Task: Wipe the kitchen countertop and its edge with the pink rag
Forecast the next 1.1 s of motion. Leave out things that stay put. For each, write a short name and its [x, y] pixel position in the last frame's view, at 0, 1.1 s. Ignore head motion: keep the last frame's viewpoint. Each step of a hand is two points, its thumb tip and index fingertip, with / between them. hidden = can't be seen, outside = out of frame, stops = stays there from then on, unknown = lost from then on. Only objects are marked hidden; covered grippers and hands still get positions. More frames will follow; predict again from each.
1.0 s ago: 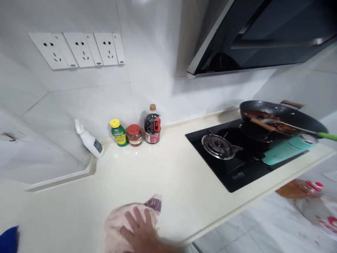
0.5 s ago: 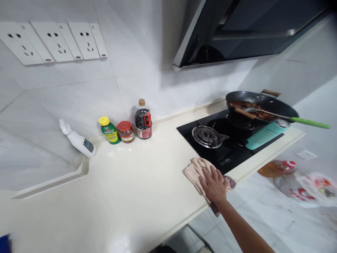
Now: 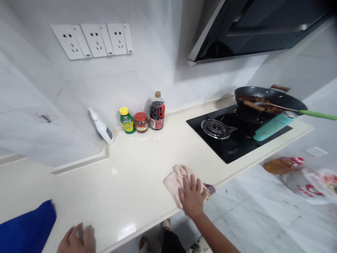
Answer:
pink rag with purple patch: [185, 186] [159, 209]
left hand: [86, 227]/[79, 225] [81, 243]/[80, 234]
right hand: [181, 189]/[184, 179] [167, 224]/[150, 217]

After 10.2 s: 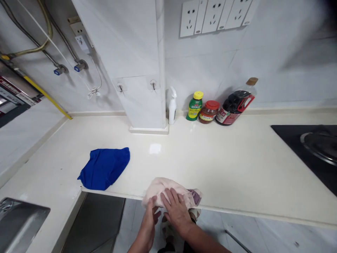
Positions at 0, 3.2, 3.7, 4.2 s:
pink rag with purple patch: [170, 197] [277, 164] [249, 165] [318, 162]
right hand: [164, 212]/[159, 195] [264, 167]/[263, 159] [253, 148]/[234, 154] outside/[318, 146]

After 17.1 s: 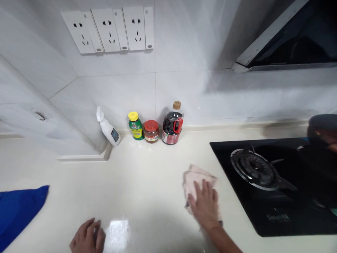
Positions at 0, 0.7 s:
pink rag with purple patch: [201, 191] [220, 206]
right hand: [192, 195]/[195, 183] [215, 213]/[216, 203]

